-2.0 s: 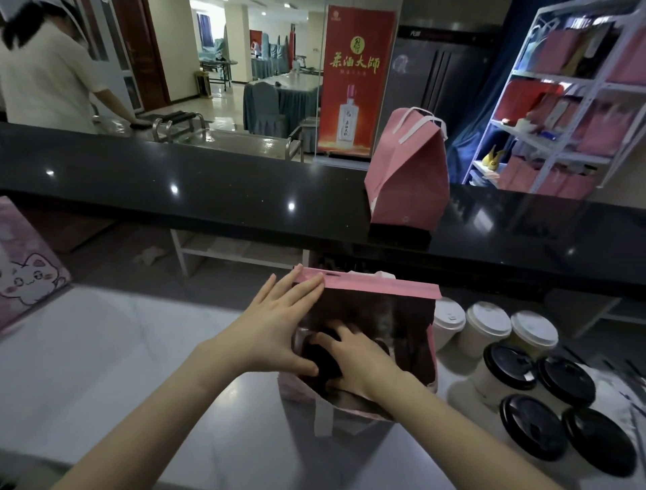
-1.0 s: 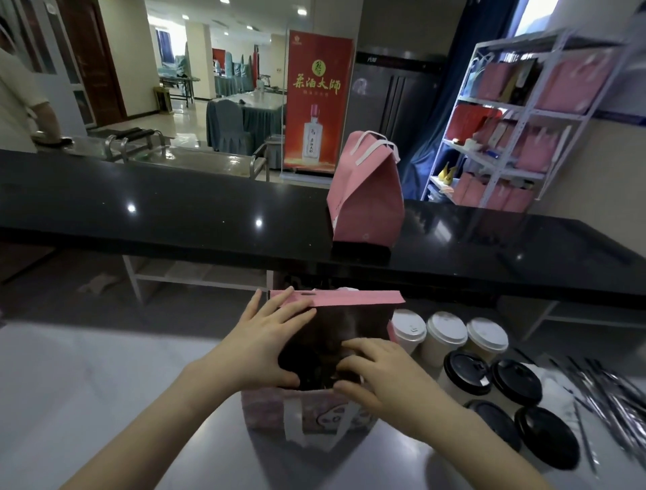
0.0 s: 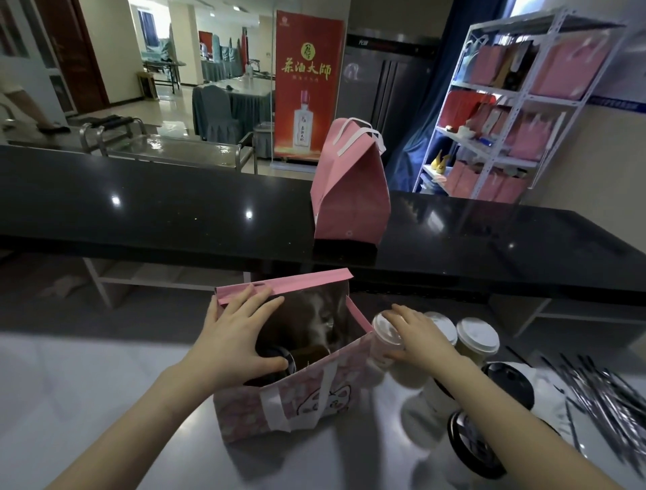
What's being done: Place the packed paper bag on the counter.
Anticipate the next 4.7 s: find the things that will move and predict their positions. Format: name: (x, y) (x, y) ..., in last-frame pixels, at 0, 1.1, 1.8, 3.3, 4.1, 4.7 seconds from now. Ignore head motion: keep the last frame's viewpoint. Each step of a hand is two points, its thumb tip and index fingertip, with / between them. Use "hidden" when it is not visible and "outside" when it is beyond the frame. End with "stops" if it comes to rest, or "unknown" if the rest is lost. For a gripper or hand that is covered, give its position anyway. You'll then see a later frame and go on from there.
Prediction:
white paper cup with white lid: (386, 338) (385, 289) (330, 385) (306, 361) (310, 344) hidden
left hand: (288, 356)/(282, 291) (305, 404)/(293, 316) (278, 427)/(287, 322) (274, 319)/(270, 281) (328, 355)/(334, 339) (546, 357)/(549, 355)
right hand: (382, 351)/(383, 308) (386, 323)/(385, 251) (337, 408)/(316, 345) (295, 353)/(305, 335) (386, 347)/(382, 328) (575, 372)/(563, 360)

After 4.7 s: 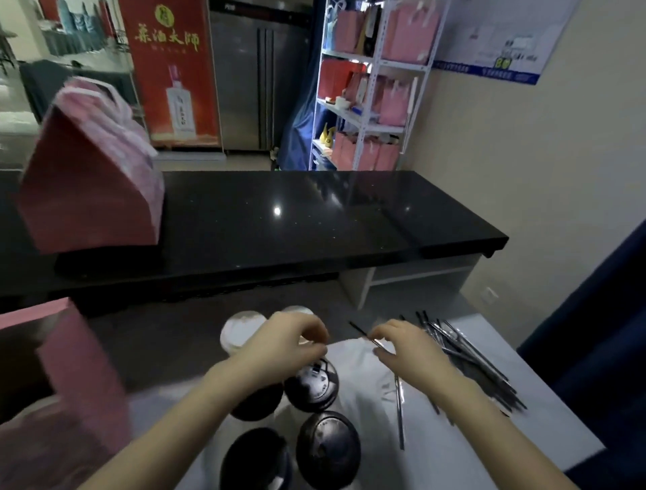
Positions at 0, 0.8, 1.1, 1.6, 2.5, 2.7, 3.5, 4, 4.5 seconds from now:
pink cat-print bag: (55, 399) (55, 399) (55, 399) (55, 399) (6, 457) outside (75, 383) hidden hidden
white napkin: (361, 372) (372, 359) (387, 346) (340, 268) outside outside hidden hidden hidden
wrapped black straws: hidden hidden hidden hidden hidden hidden hidden (439, 375) (451, 369)
left hand: (323, 347)/(327, 344) (360, 375)/(359, 357) (369, 344)/(369, 333) (318, 279)/(317, 255) outside outside (360, 320)/(351, 321) (424, 369)/(430, 362) (440, 362)/(437, 359)
right hand: (374, 347)/(367, 335) (370, 363)/(369, 356) (387, 337)/(390, 328) (351, 259)/(344, 251) outside outside (402, 340)/(401, 339) (431, 384)/(447, 371) (457, 375)/(453, 373)

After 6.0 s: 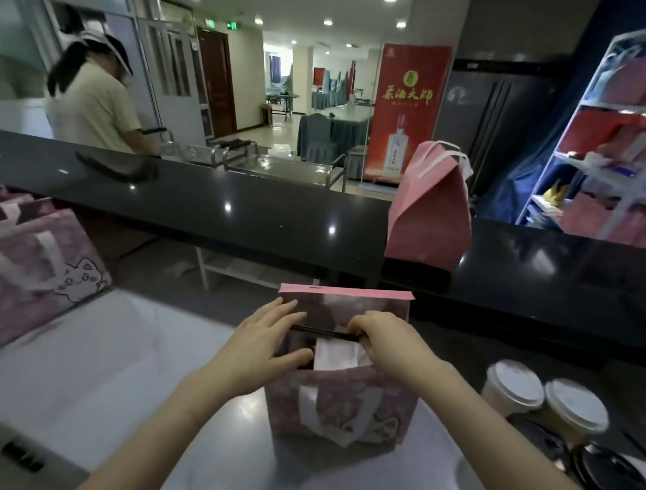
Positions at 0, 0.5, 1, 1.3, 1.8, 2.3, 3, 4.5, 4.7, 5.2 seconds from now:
pink cat-print bag: (341, 379) (339, 371) (346, 362) (344, 366) (345, 374) (347, 384) (347, 385) (347, 385) (344, 384) (337, 389)
left hand: (311, 349)/(308, 307) (309, 350)/(304, 319) (321, 311)/(319, 279) (309, 313)/(316, 303) (291, 320)/(298, 320) (293, 331)/(305, 333) (305, 342)/(315, 326) (294, 341)/(293, 335) (290, 344)/(288, 342) (296, 374)/(301, 357)
right hand: (367, 336)/(344, 331) (359, 344)/(356, 318) (389, 332)/(376, 305) (391, 321)/(387, 308) (400, 335)/(398, 324) (406, 354)/(403, 341) (392, 343)/(383, 325) (398, 345)/(392, 337) (395, 328)/(390, 328) (381, 334)/(382, 331)

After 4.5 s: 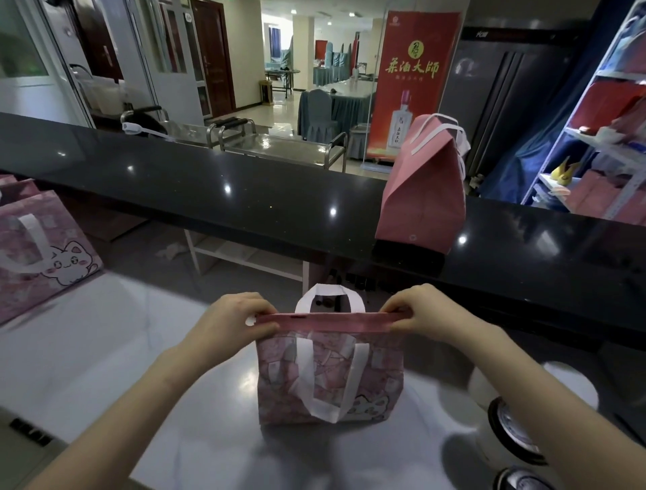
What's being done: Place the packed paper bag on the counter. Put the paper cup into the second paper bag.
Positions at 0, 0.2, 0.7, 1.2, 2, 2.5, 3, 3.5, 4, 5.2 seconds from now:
pink cat-print bag: (331, 369) (329, 368) (326, 373) (332, 380) (325, 400) (279, 342) (299, 191) (346, 192) (349, 182) hidden
pink cat-print bag: (45, 253) (45, 253) (45, 253) (45, 253) (45, 253) (45, 253) (45, 253) hidden hidden (11, 252)
left hand: (277, 325)/(276, 319) (272, 328)/(270, 326) (276, 359)/(283, 341) (302, 401)/(299, 371) outside/(286, 414) (227, 438)/(206, 372) (251, 229)/(238, 175) (304, 212)/(307, 177) (308, 205)/(307, 180) outside
right hand: (384, 329)/(378, 320) (381, 312)/(376, 311) (368, 318)/(369, 314) (356, 387)/(366, 356) outside/(358, 439) (314, 453)/(309, 377) (313, 249)/(313, 175) (342, 219)/(354, 175) (347, 209)/(364, 173) outside

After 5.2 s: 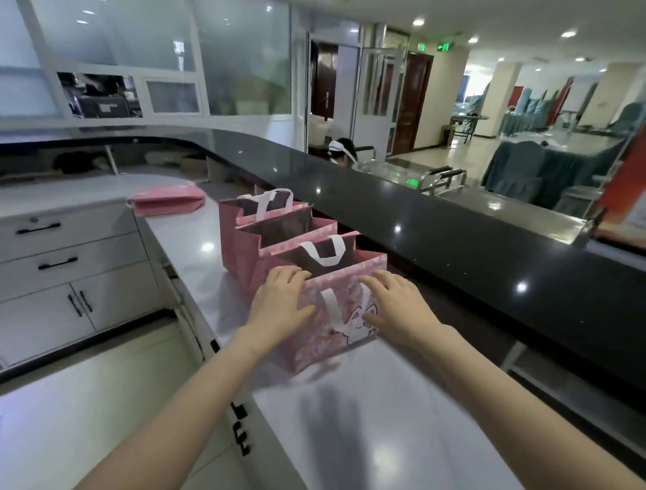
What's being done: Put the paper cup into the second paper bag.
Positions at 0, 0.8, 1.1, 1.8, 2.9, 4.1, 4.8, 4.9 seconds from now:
pink cat-print bag: (331, 303) (389, 364) outside outside outside hidden hidden hidden
left hand: (313, 304)/(307, 273) (375, 355)/(378, 344) outside outside outside unknown
right hand: (363, 313)/(359, 275) (437, 351)/(434, 348) outside unknown

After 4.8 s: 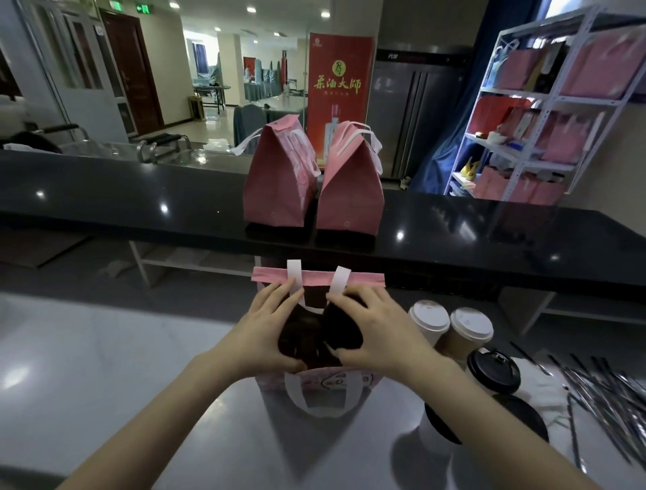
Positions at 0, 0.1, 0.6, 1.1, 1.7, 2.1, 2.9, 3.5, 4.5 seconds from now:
pink cat-print bag: (318, 338) (316, 337) (323, 337) (313, 325) (314, 313) (310, 313) (336, 348) (337, 369) (338, 364)
paper cup with black lid: (342, 327) (347, 338) (306, 344) (285, 336) (294, 334) (288, 337) (304, 355) (321, 375) hidden
paper cup with black lid: (440, 426) (440, 426) (440, 426) (440, 426) (440, 426) (440, 426) (440, 426) (446, 391) (340, 365)
left hand: (305, 364)/(302, 283) (295, 360)/(293, 280) (284, 375)/(293, 283) (276, 362)/(284, 286) (274, 344)/(278, 287) (281, 336)/(290, 260) (321, 384)/(342, 304) (331, 416)/(334, 314) (323, 401)/(338, 311)
right hand: (333, 348)/(326, 289) (337, 361)/(328, 303) (306, 364)/(295, 312) (291, 348)/(280, 304) (299, 349)/(285, 309) (291, 351)/(278, 318) (403, 356)/(402, 337) (439, 421)/(431, 356) (353, 380)/(334, 334)

